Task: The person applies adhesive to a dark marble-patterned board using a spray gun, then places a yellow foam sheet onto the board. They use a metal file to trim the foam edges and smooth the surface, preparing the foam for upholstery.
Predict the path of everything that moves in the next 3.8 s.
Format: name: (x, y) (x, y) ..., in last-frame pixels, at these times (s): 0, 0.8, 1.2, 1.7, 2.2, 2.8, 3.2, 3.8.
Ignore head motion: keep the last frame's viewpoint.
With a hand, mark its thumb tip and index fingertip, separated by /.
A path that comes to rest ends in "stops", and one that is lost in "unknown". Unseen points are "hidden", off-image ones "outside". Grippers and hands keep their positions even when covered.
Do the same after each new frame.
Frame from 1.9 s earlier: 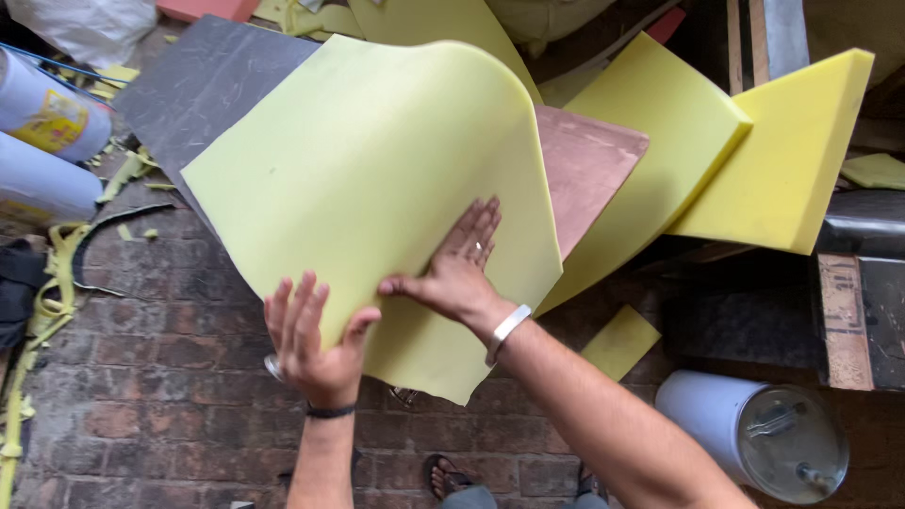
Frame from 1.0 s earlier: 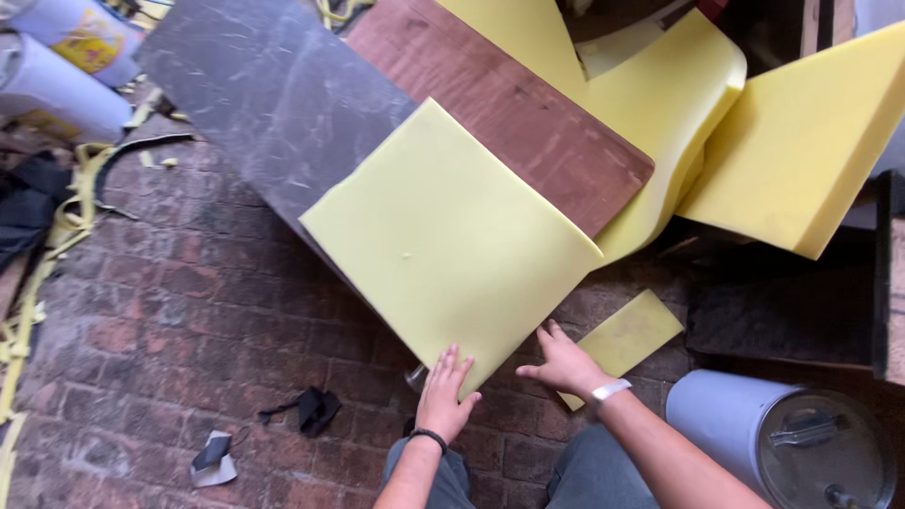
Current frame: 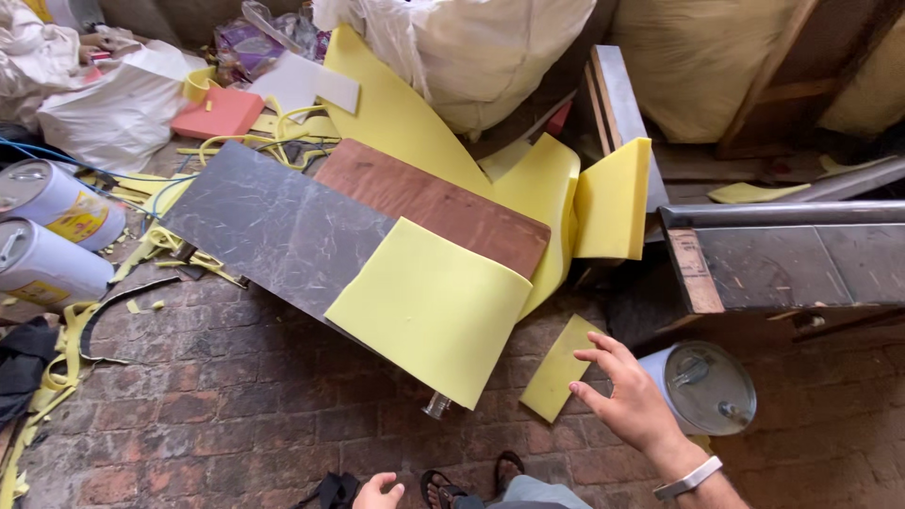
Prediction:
pale yellow foam sheet: (431, 308) (431, 308) (477, 259) (470, 260) (553, 275) (561, 326) (557, 325) hidden
left hand: (408, 470)/(396, 460) (401, 324)/(393, 318) (401, 280)/(389, 266) (402, 271)/(402, 273) (521, 336)/(529, 328) (484, 369)/(480, 361) (424, 377)/(418, 368) (230, 462)/(226, 461)
right hand: (576, 386)/(581, 352) (472, 341)/(480, 318) (457, 319)/(468, 307) (460, 312)/(473, 301) (568, 331)/(578, 334) (581, 369)/(594, 360) (493, 373)/(497, 359) (308, 341)/(307, 325)

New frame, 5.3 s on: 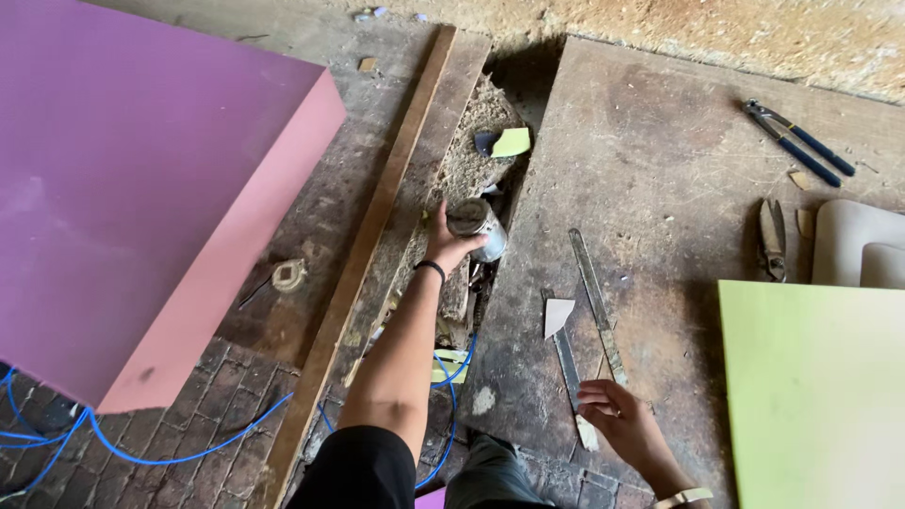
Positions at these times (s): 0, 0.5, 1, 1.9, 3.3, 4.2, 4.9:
glue-crusted metal spray gun: (477, 232) (453, 180) hidden hidden hidden hidden hidden
blue spray gun air hose: (450, 417) (450, 417) (450, 417) outside outside outside outside
left hand: (489, 242)/(442, 199) (516, 248)/(461, 195) (542, 319)/(394, 213) outside outside outside outside
right hand: (584, 412)/(583, 392) (567, 430)/(567, 417) (483, 406)/(534, 331) outside outside outside unknown

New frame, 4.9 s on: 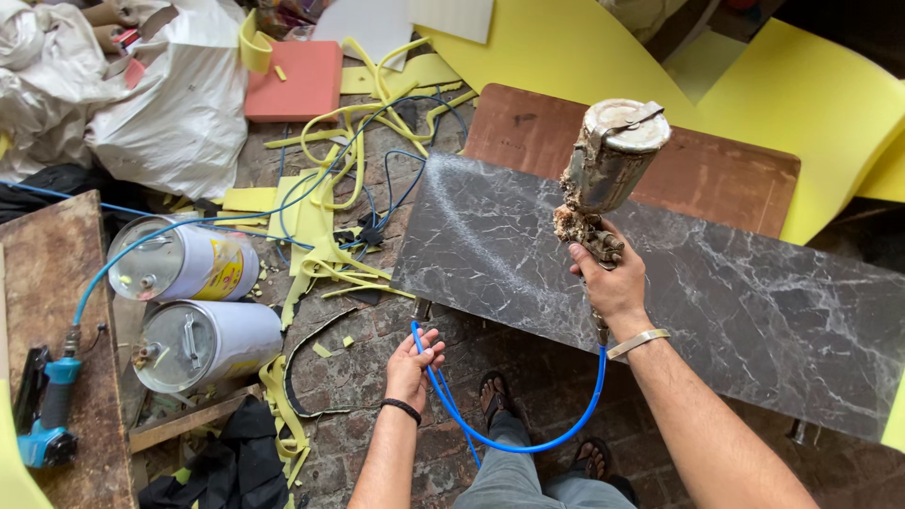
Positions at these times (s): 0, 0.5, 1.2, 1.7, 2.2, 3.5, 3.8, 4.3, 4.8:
glue-crusted metal spray gun: (601, 187) (697, 180) (859, 190) outside outside (832, 301) (716, 273) (551, 240) (567, 220)
blue spray gun air hose: (481, 438) (516, 418) (583, 408) (626, 397) (650, 411) (562, 436) (508, 443) (452, 478) (460, 479)
left hand: (429, 349)/(421, 330) (479, 319)/(471, 300) (561, 302)/(546, 285) (614, 295)/(591, 282) (648, 303)/(640, 293) (552, 312)/(539, 291) (481, 315)/(470, 294) (390, 370)/(385, 349) (389, 401)/(382, 380)
right hand: (573, 247)/(589, 219) (661, 234)/(679, 209) (803, 240)/(818, 227) outside outside (781, 334)/(787, 333) (676, 312)/(685, 303) (530, 295)/(539, 275) (534, 280)/(553, 250)

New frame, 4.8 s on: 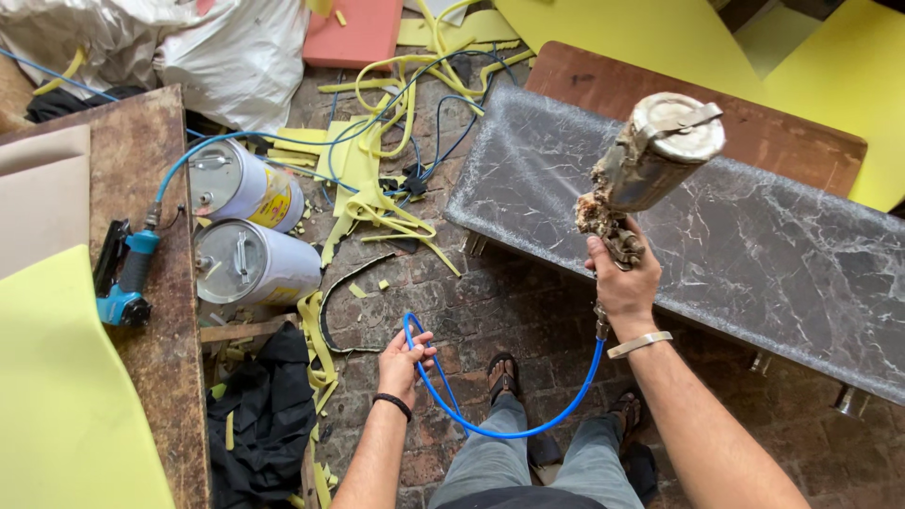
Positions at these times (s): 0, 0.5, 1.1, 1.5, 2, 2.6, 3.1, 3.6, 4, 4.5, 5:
glue-crusted metal spray gun: (636, 181) (721, 265) (789, 274) (780, 272) (779, 275) (781, 273) (788, 266) (827, 268) outside outside outside
blue spray gun air hose: (474, 430) (516, 451) (568, 457) (574, 457) (575, 458) (573, 453) (568, 440) (568, 408) (622, 415) (684, 443) (685, 420)
left hand: (419, 345)/(413, 325) (478, 331)/(473, 308) (531, 322)/(524, 299) (537, 321)/(531, 298) (539, 320)/(534, 296) (540, 316)/(535, 292) (540, 305)/(535, 282) (562, 278)/(558, 257) (627, 277)/(623, 259) (685, 295)/(683, 290) (679, 292)/(677, 287)
right hand: (591, 239)/(614, 212) (676, 316)/(692, 286) (737, 326)/(754, 297) (734, 325)/(749, 297) (735, 327)/(752, 297) (736, 324)/(754, 294) (740, 321)/(758, 291) (775, 312)/(793, 289) (883, 363)/(887, 358) outside outside

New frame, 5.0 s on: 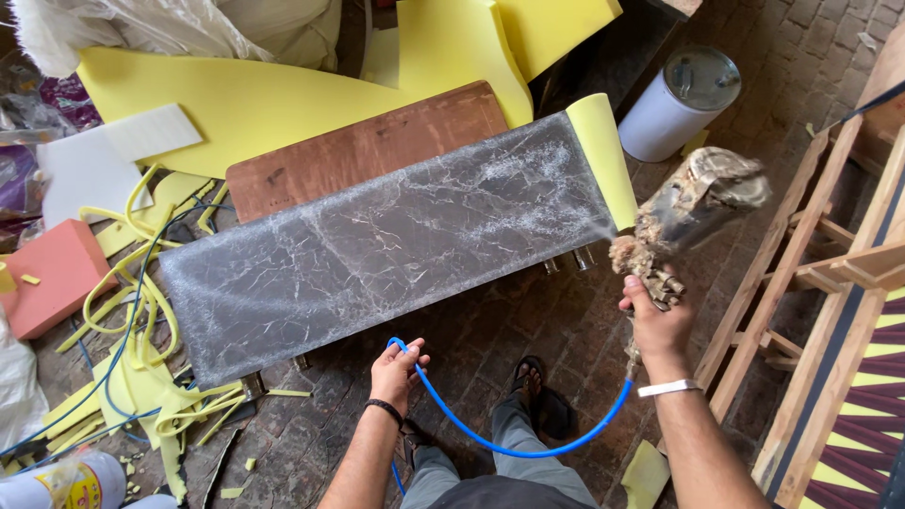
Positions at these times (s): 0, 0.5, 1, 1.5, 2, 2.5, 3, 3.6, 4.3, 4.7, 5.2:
glue-crusted metal spray gun: (676, 229) (589, 227) (564, 238) (627, 227) (666, 231) (666, 231) (615, 224) (524, 225) (509, 239) (423, 259) (466, 271)
blue spray gun air hose: (488, 445) (464, 455) (424, 448) (463, 429) (475, 430) (474, 437) (465, 452) (429, 470) (430, 498) outside outside
left hand: (414, 348)/(416, 340) (389, 346)/(390, 338) (346, 349)/(350, 342) (360, 349)/(367, 343) (378, 339)/(378, 339) (378, 349)/(377, 341) (375, 362)/(376, 347) (347, 388)/(342, 368) (338, 424)/(327, 401) (348, 430)/(338, 404) (365, 431)/(352, 407)
right hand: (632, 275)/(636, 270) (562, 282)/(562, 280) (538, 290)/(545, 284) (586, 276)/(594, 272) (619, 281)/(628, 270) (620, 282)/(628, 270) (583, 281)/(585, 273) (503, 287)/(506, 270) (487, 302)/(491, 287) (421, 331)/(420, 295) (458, 342)/(462, 303)

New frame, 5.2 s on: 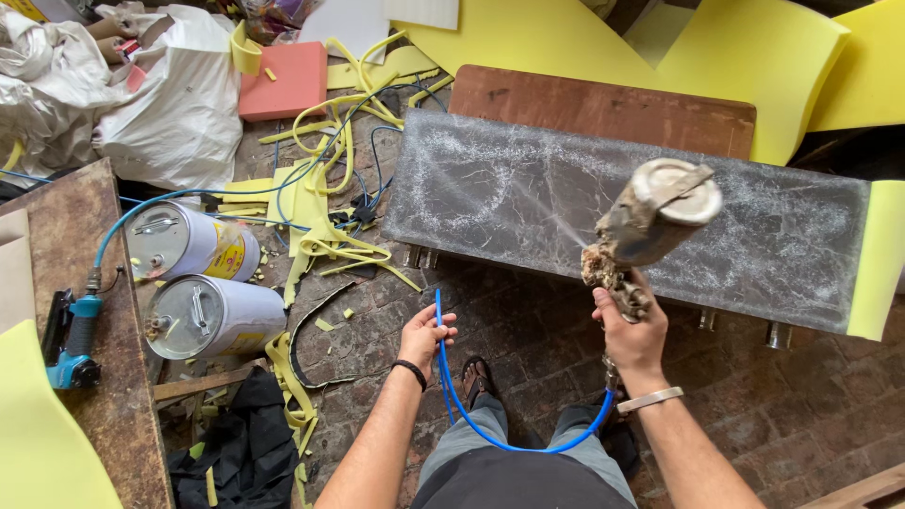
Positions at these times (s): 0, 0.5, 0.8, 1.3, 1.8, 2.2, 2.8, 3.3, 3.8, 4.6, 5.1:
glue-crusted metal spray gun: (639, 238) (678, 241) (707, 250) (808, 265) outside (814, 312) (636, 230) (514, 241) (124, 471) outside outside
blue spray gun air hose: (488, 438) (524, 434) (527, 429) (537, 420) (557, 420) (547, 437) (478, 440) (463, 503) outside outside outside
left hand: (444, 329)/(441, 305) (471, 316)/(466, 295) (478, 312)/(474, 293) (492, 303)/(491, 290) (506, 306)/(504, 299) (513, 313)/(511, 305) (437, 347)/(430, 329) (348, 442)/(335, 423) outside outside outside
right hand: (595, 294)/(615, 265) (647, 301)/(664, 274) (667, 304)/(683, 288) (737, 306)/(743, 306) (810, 345)/(824, 345) (757, 351)/(759, 353) (609, 297)/(611, 277) (504, 310)/(506, 278) outside outside outside

